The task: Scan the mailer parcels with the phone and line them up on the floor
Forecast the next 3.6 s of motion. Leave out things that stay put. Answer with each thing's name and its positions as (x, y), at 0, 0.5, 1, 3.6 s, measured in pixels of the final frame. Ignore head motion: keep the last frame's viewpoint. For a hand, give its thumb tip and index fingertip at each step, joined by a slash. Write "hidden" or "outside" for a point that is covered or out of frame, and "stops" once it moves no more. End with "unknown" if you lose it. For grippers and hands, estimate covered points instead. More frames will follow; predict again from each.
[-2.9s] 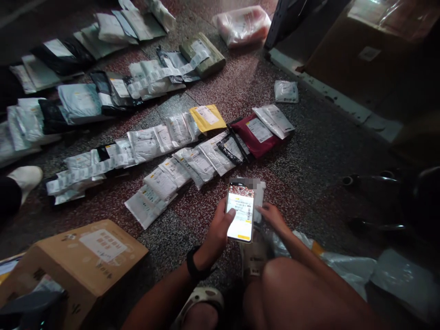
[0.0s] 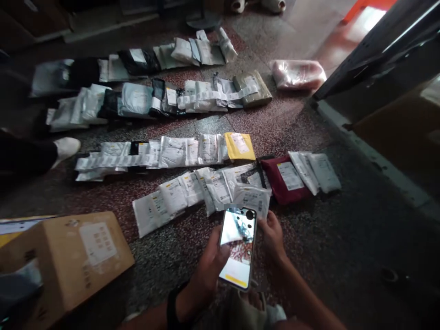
smartphone with lit screen: (238, 247) (223, 287) (213, 291) (239, 234)
small white mailer parcel: (252, 201) (235, 228) (227, 225) (332, 177)
left hand: (228, 244)/(233, 227) (201, 281)/(218, 258) (190, 287)/(212, 262) (248, 244)/(237, 219)
right hand: (260, 217)/(259, 210) (248, 227)/(250, 220) (245, 228)/(247, 221) (304, 248)/(303, 239)

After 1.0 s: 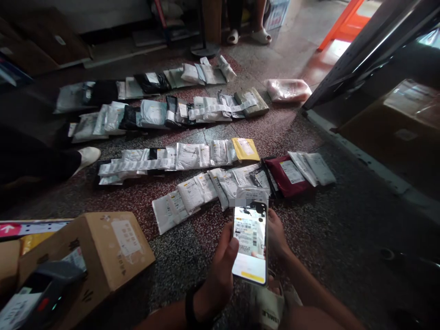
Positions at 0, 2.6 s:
smartphone with lit screen: (250, 241) (259, 213)
small white mailer parcel: (252, 198) (327, 159)
left hand: (235, 236)/(244, 226) (268, 217)/(255, 203)
right hand: (260, 214)/(260, 210) (312, 231)/(310, 225)

